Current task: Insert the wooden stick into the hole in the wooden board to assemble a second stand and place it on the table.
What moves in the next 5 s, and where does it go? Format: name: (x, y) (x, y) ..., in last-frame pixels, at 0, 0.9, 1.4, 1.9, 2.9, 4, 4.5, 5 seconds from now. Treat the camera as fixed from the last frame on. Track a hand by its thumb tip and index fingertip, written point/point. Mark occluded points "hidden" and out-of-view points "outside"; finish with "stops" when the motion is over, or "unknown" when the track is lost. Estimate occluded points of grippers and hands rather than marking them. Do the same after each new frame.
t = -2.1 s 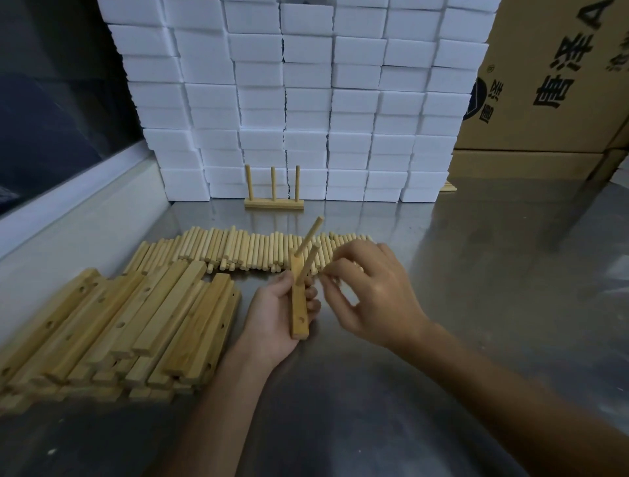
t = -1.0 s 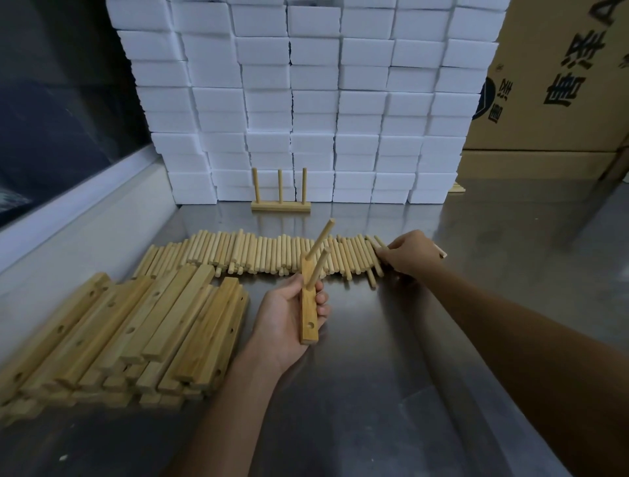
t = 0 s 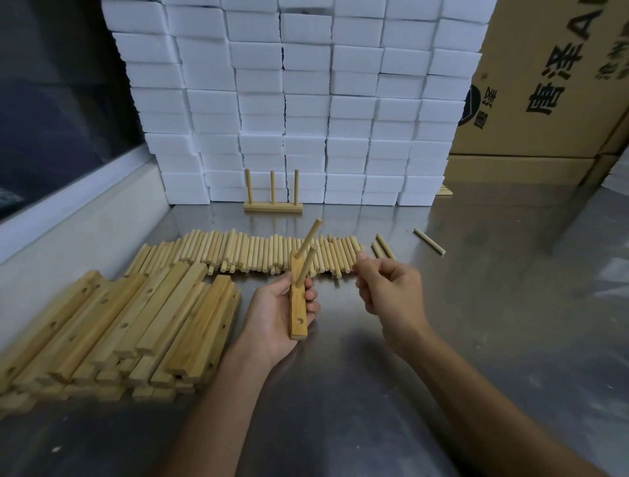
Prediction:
wooden board with two upright sticks: (298, 296) (298, 297) (297, 297) (296, 296) (294, 298) (301, 283) (305, 269) (297, 220)
round wooden stick: hidden (350, 279) (325, 308) (314, 315) hidden (345, 258) (356, 252) (328, 200)
left hand: (296, 274)/(313, 280) (296, 274)/(313, 278) (295, 271)/(315, 281) (294, 275)/(310, 276) (296, 285)/(310, 285) (292, 276)/(290, 265) (292, 265)/(300, 262) (242, 259)/(279, 261)
right hand: (360, 251)/(353, 279) (349, 278)/(364, 300) (315, 313)/(312, 297) (312, 314)/(303, 306) (304, 300)/(310, 304) (332, 267)/(337, 279) (335, 276)/(336, 274) (319, 220)/(322, 222)

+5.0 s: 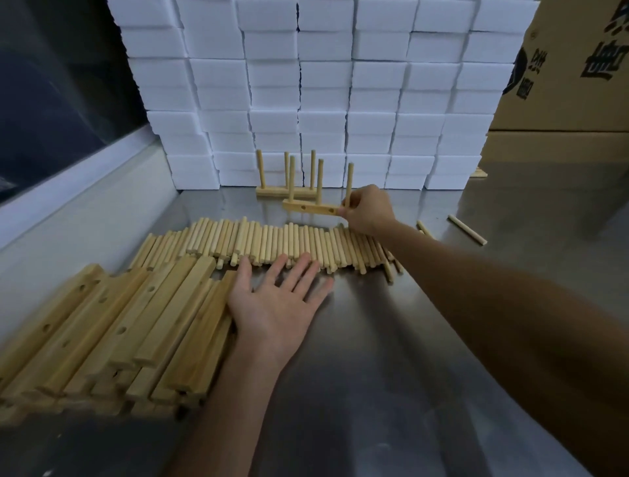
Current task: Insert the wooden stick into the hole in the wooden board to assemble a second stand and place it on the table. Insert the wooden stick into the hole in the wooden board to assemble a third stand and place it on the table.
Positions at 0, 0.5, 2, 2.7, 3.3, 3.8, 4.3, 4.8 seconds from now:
wooden board with two upright sticks: (314, 208) (290, 196) stops
wooden board with holes: hidden hidden hidden (317, 261) (297, 327) (299, 314) (315, 312) (327, 315)
round wooden stick: (349, 185) (318, 174) stops
round wooden stick: hidden hidden hidden hidden hidden hidden (390, 280) (360, 275)
round wooden stick: hidden hidden hidden hidden (410, 264) (427, 259) (433, 290) (433, 290)
left hand: (254, 253)/(294, 254) (258, 251)/(295, 251) (249, 298)/(245, 277) (307, 265)/(316, 249) (315, 288)/(297, 267) (303, 269)/(304, 268) (329, 282)/(333, 264) (346, 288)/(344, 259)
right hand: (338, 207)/(342, 209) (317, 197)/(323, 195) (403, 263)/(400, 266) (395, 266)/(406, 244) (404, 268)/(406, 278) (422, 283)/(424, 264) (373, 274)/(385, 293) (369, 279)/(361, 273)

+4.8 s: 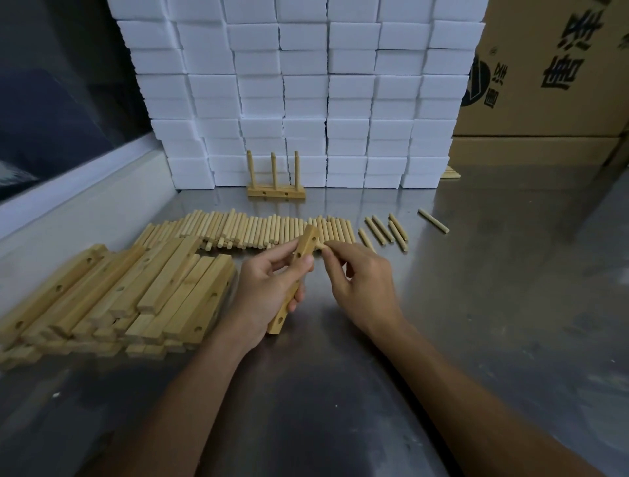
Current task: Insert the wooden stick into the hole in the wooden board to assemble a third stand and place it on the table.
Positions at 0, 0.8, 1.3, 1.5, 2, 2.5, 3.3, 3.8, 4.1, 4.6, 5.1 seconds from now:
wooden board with holes: (293, 279) (298, 264) (293, 287) (302, 288) (292, 281) (292, 281) (293, 282) (293, 282) (294, 281) (286, 275) (281, 273)
round wooden stick: (322, 247) (325, 248) (342, 257) (334, 245) (304, 220) (307, 220) (306, 219) (308, 219) (308, 219) (291, 215) (284, 214)
round wooden stick: (397, 236) (397, 236) (397, 236) (397, 236) (397, 236) (392, 238) (405, 221) (394, 218) (390, 216) (373, 241) (368, 240)
left hand: (308, 256)/(308, 233) (313, 257)/(307, 226) (304, 258)/(316, 251) (311, 261)/(328, 262) (296, 252)/(314, 253) (296, 251)/(315, 251) (295, 251)/(316, 251) (297, 252)/(317, 251) (296, 252)/(316, 251) (285, 245)/(303, 245) (282, 245)/(298, 248)
right hand: (329, 249)/(324, 246) (330, 249)/(327, 255) (331, 254)/(326, 247) (333, 240)/(333, 245) (343, 248)/(344, 250) (391, 245)/(398, 264) (401, 250)/(398, 231) (391, 219)/(392, 252) (386, 224)/(381, 236) (366, 238)/(363, 235) (364, 238)/(360, 236)

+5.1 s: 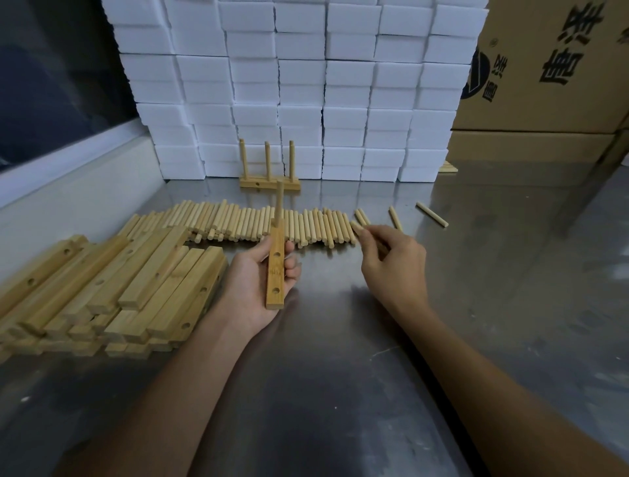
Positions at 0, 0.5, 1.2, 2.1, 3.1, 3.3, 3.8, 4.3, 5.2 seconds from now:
round wooden stick: (279, 204) (290, 207) (300, 205) (288, 201) stops
round wooden stick: (366, 233) (322, 241) (288, 231) stops
round wooden stick: (364, 235) (364, 235) (364, 235) hidden (376, 211) (373, 229) (400, 228) (396, 222) (385, 242)
right hand: (364, 231)/(360, 229) (319, 235)/(310, 243) (274, 238)/(288, 248) (325, 213)/(319, 250) (401, 211)/(397, 219) (402, 213)/(396, 220) (407, 228)/(392, 227) (399, 229)/(398, 208) (357, 234)/(360, 231)

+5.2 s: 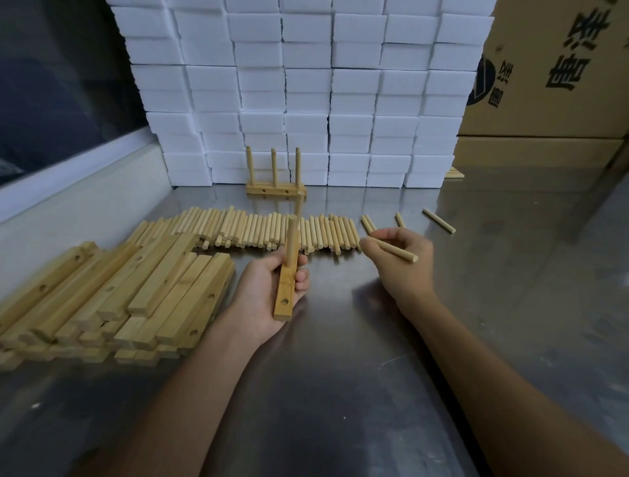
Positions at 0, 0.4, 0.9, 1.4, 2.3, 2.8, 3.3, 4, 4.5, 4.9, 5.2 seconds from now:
wooden board with holes: (287, 279) (287, 279) (284, 277) (284, 276) (282, 284) (280, 283) (273, 270) (296, 255) (300, 192) (285, 197) (279, 195)
round wooden stick: (299, 207) (299, 207) (293, 206) (296, 206) (295, 209) (284, 209) (267, 214) (261, 217) (278, 159) (260, 176) (258, 173)
round wooden stick: (292, 241) (292, 241) (287, 240) (290, 239) (289, 236) (280, 233) (276, 238) (301, 224) (309, 164) (287, 177) (282, 173)
round wooden stick: (393, 250) (370, 214) (341, 239) (301, 269) (280, 274) (277, 269) (289, 269) (342, 230) (340, 170) (313, 178) (306, 174)
left hand: (291, 248)/(310, 252) (291, 248)/(309, 251) (288, 250)/(306, 252) (287, 245)/(316, 246) (293, 256)/(305, 260) (283, 256)/(306, 261) (261, 247)/(289, 252) (282, 248)/(285, 242) (248, 235)/(279, 242) (252, 236)/(283, 239) (256, 233)/(284, 237)
right hand: (364, 241)/(367, 238) (360, 230)/(357, 240) (344, 232)/(351, 237) (306, 249)/(303, 255) (280, 270)/(279, 279) (273, 267)/(270, 259) (271, 294)/(277, 283) (333, 260)/(335, 250) (334, 193)/(335, 192) (316, 198)/(317, 199) (311, 194)/(313, 191)

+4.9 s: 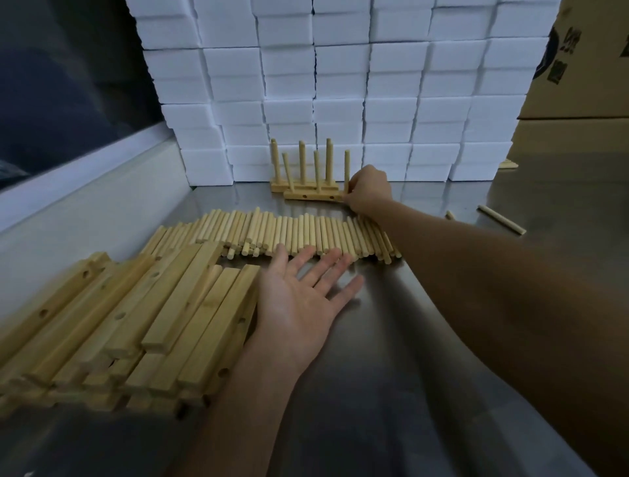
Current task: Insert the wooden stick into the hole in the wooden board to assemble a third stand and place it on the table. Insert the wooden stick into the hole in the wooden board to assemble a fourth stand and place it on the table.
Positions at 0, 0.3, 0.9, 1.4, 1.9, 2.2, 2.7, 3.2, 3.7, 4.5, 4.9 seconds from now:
wooden board with holes: (316, 196) (309, 193) (302, 192) (300, 192) (300, 190) (309, 192) stops
wooden board with holes: hidden hidden hidden hidden hidden (222, 324) (222, 324) (208, 349) (361, 264) (355, 286) (328, 282)
round wooden stick: (317, 172) (311, 168) (306, 172) (304, 168) stops
round wooden stick: (347, 172) (339, 168) stops
left hand: (286, 243)/(322, 246) (291, 240)/(324, 244) (291, 238)/(326, 243) (292, 238)/(327, 242) (292, 238)/(328, 242) (303, 236)/(332, 244) (332, 244)/(341, 248) (274, 291)/(270, 276) (356, 260)/(358, 227) (334, 258)/(341, 248) (320, 259)/(335, 251)
right hand: (351, 196)/(351, 197) (345, 191)/(347, 188) (339, 194)/(339, 189) (332, 190)/(337, 186) (334, 189)/(335, 184) (349, 175)/(356, 184) (417, 249)/(411, 260) (414, 247)/(407, 258) (402, 249)/(398, 259) (360, 283)/(354, 271) (412, 249)/(419, 257)

